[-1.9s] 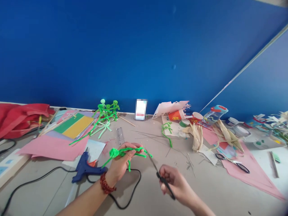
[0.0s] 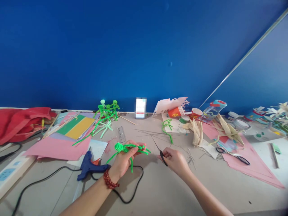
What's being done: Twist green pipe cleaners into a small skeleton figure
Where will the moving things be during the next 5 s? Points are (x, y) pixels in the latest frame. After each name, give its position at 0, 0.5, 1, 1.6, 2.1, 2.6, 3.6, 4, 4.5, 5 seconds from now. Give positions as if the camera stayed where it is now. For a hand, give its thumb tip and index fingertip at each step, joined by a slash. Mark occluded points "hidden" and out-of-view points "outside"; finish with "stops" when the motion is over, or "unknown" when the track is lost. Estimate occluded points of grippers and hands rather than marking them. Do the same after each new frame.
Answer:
green pipe cleaner skeleton figure: (127, 148) (129, 148) (131, 152) (138, 156) (138, 141) (133, 143) (136, 147) (135, 148) (136, 149) (138, 154)
black-handled scissors: (161, 153) (154, 156) (157, 158) stops
short green pipe cleaner piece: hidden hidden (150, 140) (142, 144) (151, 132) (151, 142) hidden hidden hidden hidden
left hand: (138, 147)/(137, 149) (140, 148)/(143, 148) (141, 147)/(143, 148) (147, 156)/(145, 161) (136, 146)/(136, 140) (133, 144)/(134, 145) (138, 149)/(137, 149) (137, 149)/(136, 150) (138, 150)/(137, 150) (140, 155)/(140, 156)
right hand: (157, 157)/(164, 160) (157, 156)/(156, 152) (149, 141)/(149, 143) (138, 146)/(139, 151) (146, 138)/(146, 137) (143, 140)/(142, 144) (147, 146)/(142, 149) (145, 148)/(141, 149) (145, 149)/(143, 151) (147, 154)/(145, 155)

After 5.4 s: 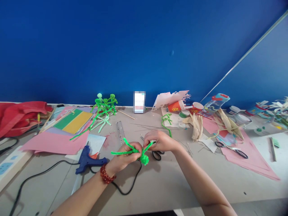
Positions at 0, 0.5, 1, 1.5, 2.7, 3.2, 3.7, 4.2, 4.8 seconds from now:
green pipe cleaner skeleton figure: (139, 153) (133, 142) (134, 144) (135, 146) (135, 145) (134, 142) (133, 140) (134, 142) (131, 141)
left hand: (141, 154)/(140, 156) (134, 142)/(134, 144) (135, 144)/(136, 146) (137, 146)/(138, 148) (136, 146)/(138, 146) (136, 144)/(135, 142) (135, 142)/(135, 143) (136, 143)/(135, 145) (136, 145)/(136, 145)
right hand: (145, 149)/(145, 149) (142, 138)/(143, 139) (139, 142)/(139, 145) (140, 146)/(142, 147) (143, 146)/(142, 146) (141, 143)/(141, 145) (138, 141)/(140, 143) (143, 146)/(140, 134) (135, 136)/(135, 137)

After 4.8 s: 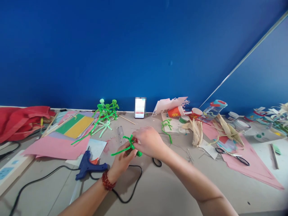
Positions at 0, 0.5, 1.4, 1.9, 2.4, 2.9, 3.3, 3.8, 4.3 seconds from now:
short green pipe cleaner piece: hidden hidden (149, 142) (149, 150) (148, 155) hidden hidden hidden hidden
right hand: (136, 141)/(136, 142) (138, 149)/(134, 150) (143, 143)/(142, 143) (145, 149)/(142, 152) (145, 148)/(142, 148) (143, 147)/(140, 150) (144, 149)/(140, 152) (145, 148)/(141, 153) (144, 147)/(140, 150)

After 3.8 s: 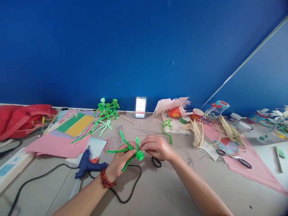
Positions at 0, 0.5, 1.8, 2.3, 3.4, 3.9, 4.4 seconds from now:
green pipe cleaner skeleton figure: (135, 150) (135, 149) (139, 155) (137, 150) (139, 156) (136, 154) hidden
left hand: (137, 149)/(135, 148) (137, 150)/(135, 147) (142, 156)/(141, 154) (140, 151)/(138, 150) (143, 158)/(142, 157) (141, 156)/(138, 156) unknown
right hand: (145, 148)/(141, 153) (143, 147)/(140, 150) (146, 153)/(144, 153) (143, 151)/(142, 151) (145, 155)/(147, 153) (140, 152)/(142, 151) (140, 152)/(140, 154)

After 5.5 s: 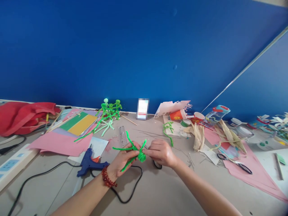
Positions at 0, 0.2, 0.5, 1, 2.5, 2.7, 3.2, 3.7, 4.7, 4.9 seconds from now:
short green pipe cleaner piece: hidden hidden hidden hidden (154, 152) (153, 151) (152, 148) (150, 144) (148, 147) (148, 147)
right hand: (149, 154)/(142, 153) (149, 154)/(142, 154) (149, 154)/(142, 153) (148, 154)/(142, 153) (146, 153)/(144, 155) (145, 153)/(146, 157) (145, 152)/(146, 154) (144, 151)/(146, 151) (143, 149)/(144, 151) (142, 152)/(145, 151)

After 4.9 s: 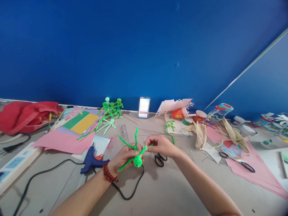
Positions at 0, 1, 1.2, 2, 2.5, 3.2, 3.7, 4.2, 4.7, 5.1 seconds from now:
green pipe cleaner skeleton figure: (137, 154) (136, 148) (137, 151) (139, 154) (138, 149) (137, 150) (136, 149) (136, 145) stops
left hand: (140, 152)/(140, 153) (140, 144)/(139, 146) (140, 148)/(140, 149) (144, 153)/(142, 157) (143, 146)/(141, 149) (143, 147)/(140, 150) (140, 145)/(139, 147) (139, 146)/(137, 144) (138, 144)/(136, 143) (139, 144)/(138, 146)
right hand: (144, 150)/(147, 149) (149, 150)/(144, 151) (149, 147)/(146, 149) (146, 145)/(143, 149) (143, 146)/(144, 144) (143, 144)/(145, 146) (147, 151)/(141, 150) (147, 141)/(148, 145) (142, 144)/(143, 145) (141, 145)/(142, 146)

